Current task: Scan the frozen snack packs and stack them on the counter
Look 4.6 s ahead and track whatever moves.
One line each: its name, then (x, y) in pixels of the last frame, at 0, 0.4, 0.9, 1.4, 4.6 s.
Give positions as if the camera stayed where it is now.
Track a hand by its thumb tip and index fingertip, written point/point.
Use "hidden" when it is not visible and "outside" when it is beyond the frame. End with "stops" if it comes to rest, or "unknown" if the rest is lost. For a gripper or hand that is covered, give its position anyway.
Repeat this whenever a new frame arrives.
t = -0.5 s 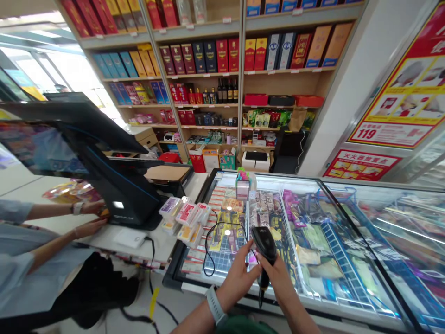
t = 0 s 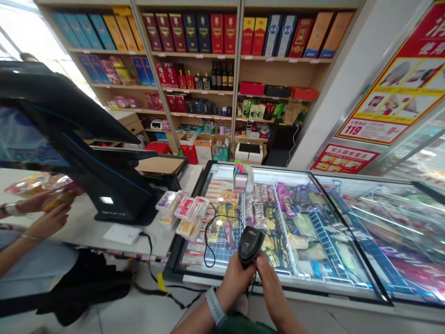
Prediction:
black handheld barcode scanner: (250, 245) (230, 244) (224, 240) (212, 249) (228, 239)
clear snack pack with red label: (200, 206) (200, 206) (200, 206) (200, 206) (257, 229)
left hand: (260, 263)/(257, 253) (240, 257)/(236, 260) (230, 251)/(229, 247) (215, 263)/(216, 256) (233, 257)/(234, 242)
right hand: (256, 261)/(249, 249) (255, 254)/(250, 255) (252, 246)/(249, 246) (215, 215)/(216, 207) (259, 234)/(260, 231)

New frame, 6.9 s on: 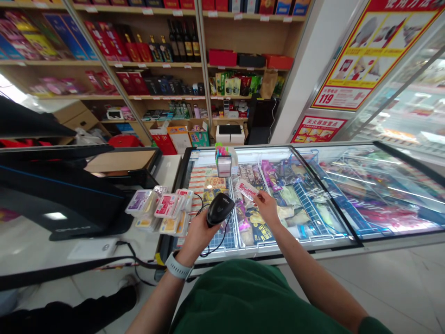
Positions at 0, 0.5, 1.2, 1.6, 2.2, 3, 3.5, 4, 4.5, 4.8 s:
black handheld barcode scanner: (220, 210) (222, 210) (223, 214) (222, 219) (219, 220) (211, 221) (205, 224) (206, 225) stops
clear snack pack with red label: (248, 190) (246, 189) (252, 193) (276, 190) (271, 193) stops
left hand: (219, 222)/(218, 216) (221, 224)/(220, 216) (225, 226)/(223, 217) (223, 231)/(222, 221) (221, 232)/(220, 225) (212, 235)/(212, 226) (207, 236)/(207, 227) (208, 236)/(207, 228) (210, 236)/(209, 229) (211, 237)/(211, 229)
right hand: (252, 195)/(252, 194) (251, 194)/(251, 193) (256, 198)/(255, 198) (279, 195)/(279, 193) (273, 202)/(274, 198) (213, 202)/(211, 191) (176, 219)/(175, 194) (165, 225)/(162, 204) (168, 220)/(165, 207) (172, 214)/(171, 202)

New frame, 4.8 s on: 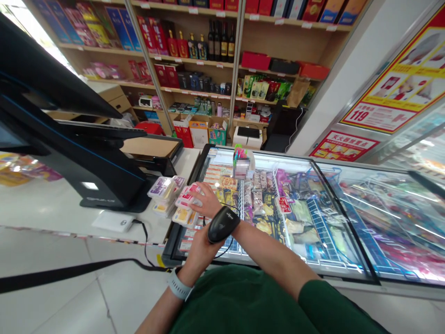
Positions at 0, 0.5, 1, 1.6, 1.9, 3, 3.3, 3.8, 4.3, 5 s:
black handheld barcode scanner: (223, 225) (226, 225) (230, 226) (237, 228) (239, 228) (233, 218) (234, 214) (234, 210) (237, 211) (238, 214)
clear snack pack with red label: (197, 189) (202, 189) (242, 199) (262, 207) (266, 210) (267, 211) (266, 208) (266, 200) (266, 192) (265, 191)
left hand: (225, 237)/(224, 228) (227, 237)/(226, 228) (232, 239)/(230, 232) (239, 241)/(236, 232) (241, 242)/(239, 232) (235, 230)/(233, 222) (234, 226)/(233, 218) (233, 221)/(232, 213) stops
right hand: (188, 206)/(189, 194) (202, 196)/(206, 186) (240, 196)/(242, 195) (271, 205)/(268, 211) (274, 208)/(271, 215) (272, 215)/(271, 209) (272, 212)/(271, 208) (275, 204)/(272, 202) (275, 197)/(273, 195) (275, 197)/(272, 195)

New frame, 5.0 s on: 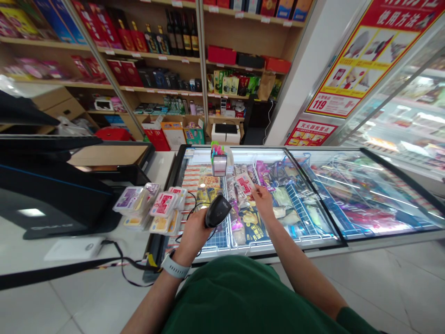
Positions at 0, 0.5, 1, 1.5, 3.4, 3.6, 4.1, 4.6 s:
clear snack pack with red label: (245, 184) (244, 184) (243, 184) (244, 185) hidden (265, 193) stops

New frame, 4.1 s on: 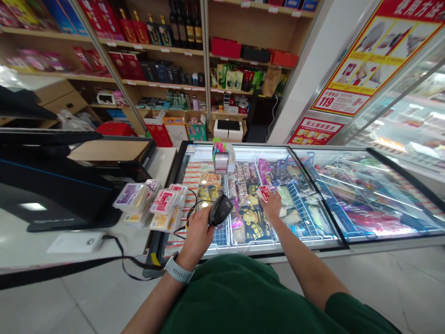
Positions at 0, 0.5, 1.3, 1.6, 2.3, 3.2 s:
left hand: (209, 224)/(215, 207) (208, 223)/(215, 207) (207, 224)/(215, 205) (208, 224)/(215, 205) (207, 227)/(211, 208) (202, 230)/(206, 208)
right hand: (264, 199)/(268, 194) (265, 201)/(269, 193) (258, 205)/(261, 197) (254, 210)/(256, 203) (248, 210)/(249, 202) (223, 203)/(221, 192)

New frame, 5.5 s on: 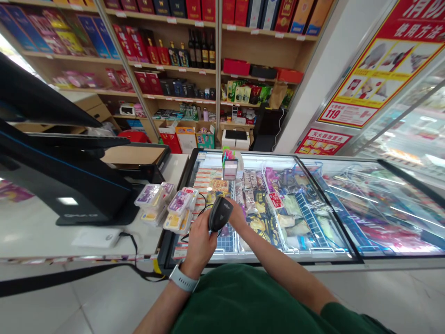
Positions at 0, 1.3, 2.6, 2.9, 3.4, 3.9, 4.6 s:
black handheld barcode scanner: (220, 214) (232, 216) (246, 217) stops
clear snack pack with red label: (227, 200) (263, 213) (266, 199) (264, 197) stops
left hand: (211, 228)/(214, 210) (225, 230)/(227, 212) (236, 229)/(242, 211) (236, 229)/(242, 211) (236, 227)/(242, 210) (235, 228)/(241, 214) (235, 229)/(240, 215)
right hand: (225, 207)/(222, 202) (265, 216)/(261, 211) (273, 207)/(271, 202) (271, 204)/(269, 198) (269, 202)/(267, 197) stops

